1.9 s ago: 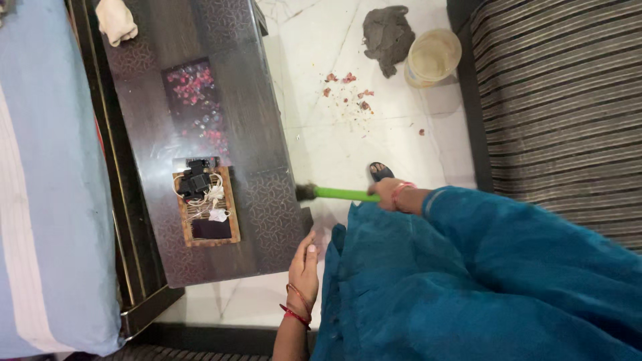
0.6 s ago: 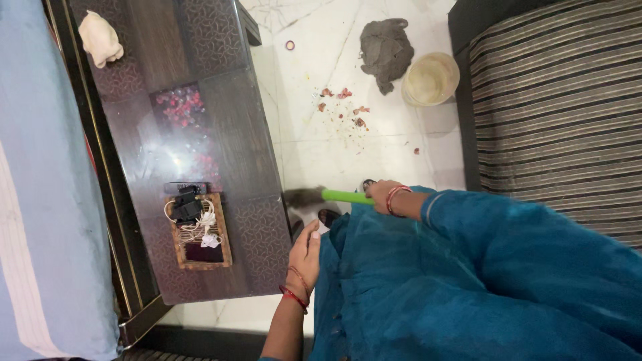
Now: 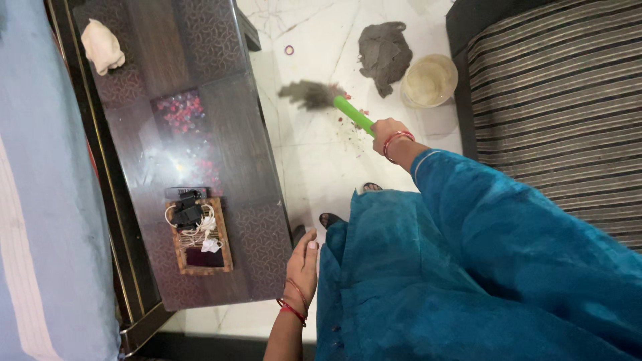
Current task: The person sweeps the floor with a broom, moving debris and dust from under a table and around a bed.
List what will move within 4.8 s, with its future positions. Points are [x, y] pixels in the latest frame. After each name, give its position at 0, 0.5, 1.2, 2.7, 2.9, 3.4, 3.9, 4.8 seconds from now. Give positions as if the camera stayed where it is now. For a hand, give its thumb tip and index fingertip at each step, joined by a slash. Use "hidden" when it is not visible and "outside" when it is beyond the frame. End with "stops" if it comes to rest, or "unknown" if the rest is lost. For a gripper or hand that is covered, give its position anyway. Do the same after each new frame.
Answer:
green-handled broom: [341, 104] [378, 169] [357, 60] [394, 191] [355, 163] [335, 139] [324, 117] outside
left hand: [312, 243]/[314, 230] [324, 232]/[326, 219] [315, 244]/[316, 230] [295, 258]/[303, 244] [282, 264]/[290, 249] [269, 249]/[280, 234] [258, 220]/[268, 209] [278, 113]/[286, 109]
right hand: [382, 145]/[379, 139] [472, 179]/[445, 167] [410, 106]/[406, 99] [393, 214]/[394, 218] [360, 189]/[361, 191] [343, 193]/[350, 180] [329, 136]/[333, 137] [396, 42]/[392, 18]

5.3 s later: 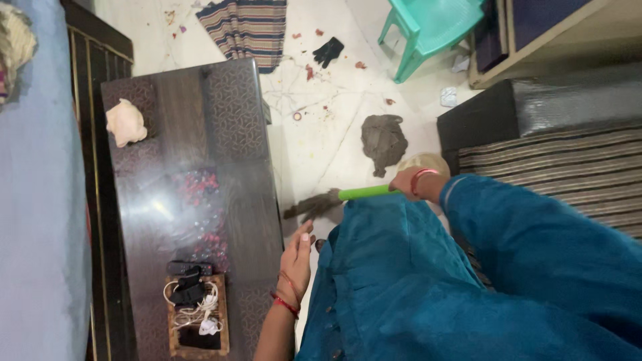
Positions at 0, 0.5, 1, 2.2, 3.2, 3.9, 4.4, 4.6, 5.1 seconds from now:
green-handled broom: [346, 195] [340, 104] [351, 116] [307, 13] [321, 52] outside [301, 9] [287, 24] [274, 69]
left hand: [305, 235]/[309, 223] [292, 256]/[296, 247] [312, 215]/[315, 205] [253, 121]/[263, 122] [242, 78]/[251, 82] [257, 53]/[263, 55] [247, 74]/[258, 70] [266, 76]/[275, 75] [318, 99]/[315, 93]
right hand: [409, 189]/[391, 186] [371, 135]/[372, 131] [421, 163]/[412, 148] [346, 78]/[351, 64] [315, 73]/[317, 79] [330, 8]/[339, 2] [337, 50]/[345, 44] [319, 63]/[319, 64] [313, 115]/[313, 113]

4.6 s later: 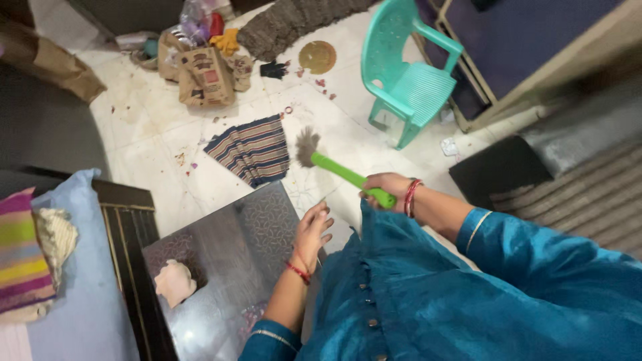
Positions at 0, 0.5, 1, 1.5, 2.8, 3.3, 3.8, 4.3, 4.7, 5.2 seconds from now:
green-handled broom: [325, 162] [338, 212] [436, 277] outside outside outside outside outside outside outside
left hand: [324, 214]/[326, 206] [379, 219]/[369, 210] [435, 265]/[435, 275] outside outside outside outside outside outside outside
right hand: [364, 185]/[362, 184] [403, 252]/[391, 242] [527, 333]/[503, 315] outside outside outside outside outside outside outside

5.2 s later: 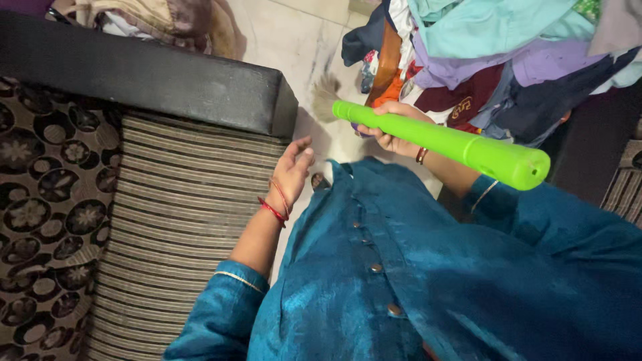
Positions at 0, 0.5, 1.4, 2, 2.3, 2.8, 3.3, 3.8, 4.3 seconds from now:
green-handled broom: [357, 114] [357, 41] outside outside outside outside outside outside outside
left hand: [310, 152]/[311, 141] [301, 66]/[300, 57] outside outside outside outside outside outside outside
right hand: [379, 110]/[361, 121] [371, 31]/[357, 41] outside outside outside outside outside outside outside

